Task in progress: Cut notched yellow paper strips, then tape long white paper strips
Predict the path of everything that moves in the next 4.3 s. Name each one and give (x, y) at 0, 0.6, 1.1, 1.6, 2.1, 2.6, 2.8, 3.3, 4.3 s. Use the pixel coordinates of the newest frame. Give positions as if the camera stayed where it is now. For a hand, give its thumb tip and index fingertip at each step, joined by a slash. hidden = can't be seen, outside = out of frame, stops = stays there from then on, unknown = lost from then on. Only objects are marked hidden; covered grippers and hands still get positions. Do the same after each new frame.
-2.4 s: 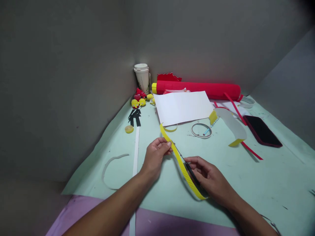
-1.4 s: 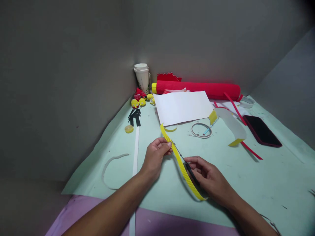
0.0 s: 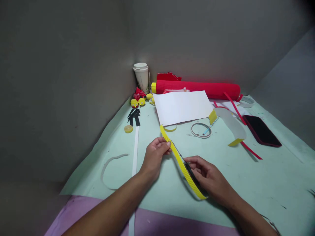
notched yellow paper strip: (181, 165) (180, 165) (180, 164) (181, 165) (181, 165) (181, 163) (181, 166) (187, 172) (190, 171)
black-handled scissors: (187, 166) (186, 166) (186, 166) (186, 165) (186, 166) (188, 160) (188, 156) (190, 154) (192, 152)
left hand: (172, 142)/(170, 142) (171, 141)/(171, 142) (171, 141)/(171, 143) (170, 141)/(171, 144) (171, 141)/(171, 144) (171, 142)/(171, 144) (174, 144)/(173, 143) (186, 156)/(184, 150) (186, 156)/(185, 152)
right hand: (188, 169)/(183, 162) (189, 170)/(183, 161) (188, 171)/(183, 162) (188, 170)/(183, 162) (189, 171)/(183, 162) (190, 165)/(185, 157) (193, 161)/(187, 153) (187, 172)/(190, 146) (189, 168)/(190, 145)

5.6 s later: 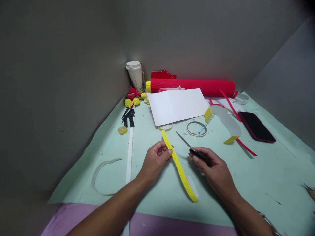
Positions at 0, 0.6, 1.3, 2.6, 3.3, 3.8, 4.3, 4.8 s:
black-handled scissors: (193, 151) (195, 148) (195, 152) (200, 159) stops
right hand: (193, 157)/(193, 151) (194, 156)/(195, 148) (195, 156)/(197, 152) (198, 159)/(200, 157) (198, 162)/(200, 161) stops

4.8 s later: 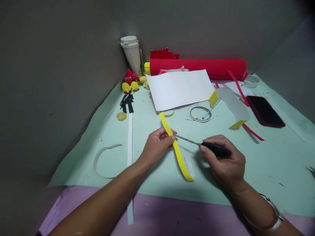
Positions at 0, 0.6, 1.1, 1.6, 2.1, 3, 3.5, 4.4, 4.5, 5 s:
black-handled scissors: (203, 145) (204, 145) (203, 146) (203, 144) (204, 144) (204, 145) (204, 144) (201, 137) (200, 137) (195, 140)
right hand: (202, 147)/(205, 145) (202, 147)/(205, 145) (202, 147)/(204, 145) (202, 147)/(205, 144) (202, 146)/(205, 143) (202, 146)/(205, 144) (202, 146)/(205, 144) (204, 139)/(204, 130) (202, 140)/(201, 130) (191, 152)/(194, 146)

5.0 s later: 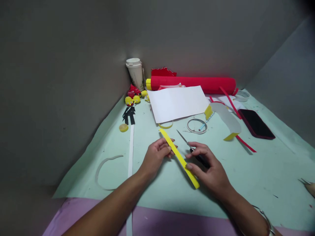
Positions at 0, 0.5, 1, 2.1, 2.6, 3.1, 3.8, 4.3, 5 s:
notched yellow paper strip: (179, 157) (181, 158) (180, 159) (191, 162) (188, 146) (169, 143) (169, 146) stops
black-handled scissors: (193, 151) (192, 153) (191, 153) (202, 147) (209, 143) (197, 147) (191, 148) (188, 149) (187, 152)
left hand: (173, 147)/(175, 141) (171, 149)/(175, 141) (175, 148)/(177, 141) (184, 169)/(190, 165) (184, 158)/(185, 156) (172, 145)/(174, 144) (173, 147)/(175, 145) (172, 144)/(174, 144) (174, 147)/(174, 144)
right hand: (190, 163)/(192, 158) (190, 162)/(194, 157) (190, 162)/(193, 157) (202, 153)/(204, 143) (204, 147)/(209, 140) (194, 154)/(197, 147) (207, 148)/(193, 145) (201, 150)/(191, 144) (192, 157)/(187, 148)

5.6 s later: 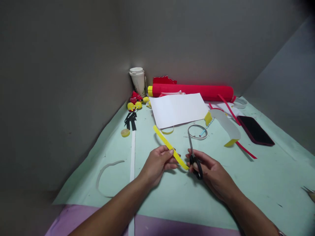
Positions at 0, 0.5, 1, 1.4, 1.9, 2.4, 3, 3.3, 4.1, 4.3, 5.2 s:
notched yellow paper strip: (171, 149) (167, 147) stops
black-handled scissors: (193, 158) (192, 159) (191, 161) (191, 166) (190, 167) (192, 161) (192, 167) stops
right hand: (193, 162)/(189, 150) (192, 167)/(186, 153) (192, 166)/(187, 156) (195, 172)/(186, 162) (195, 174)/(185, 163) (197, 168)/(188, 157) (195, 172)/(186, 164) stops

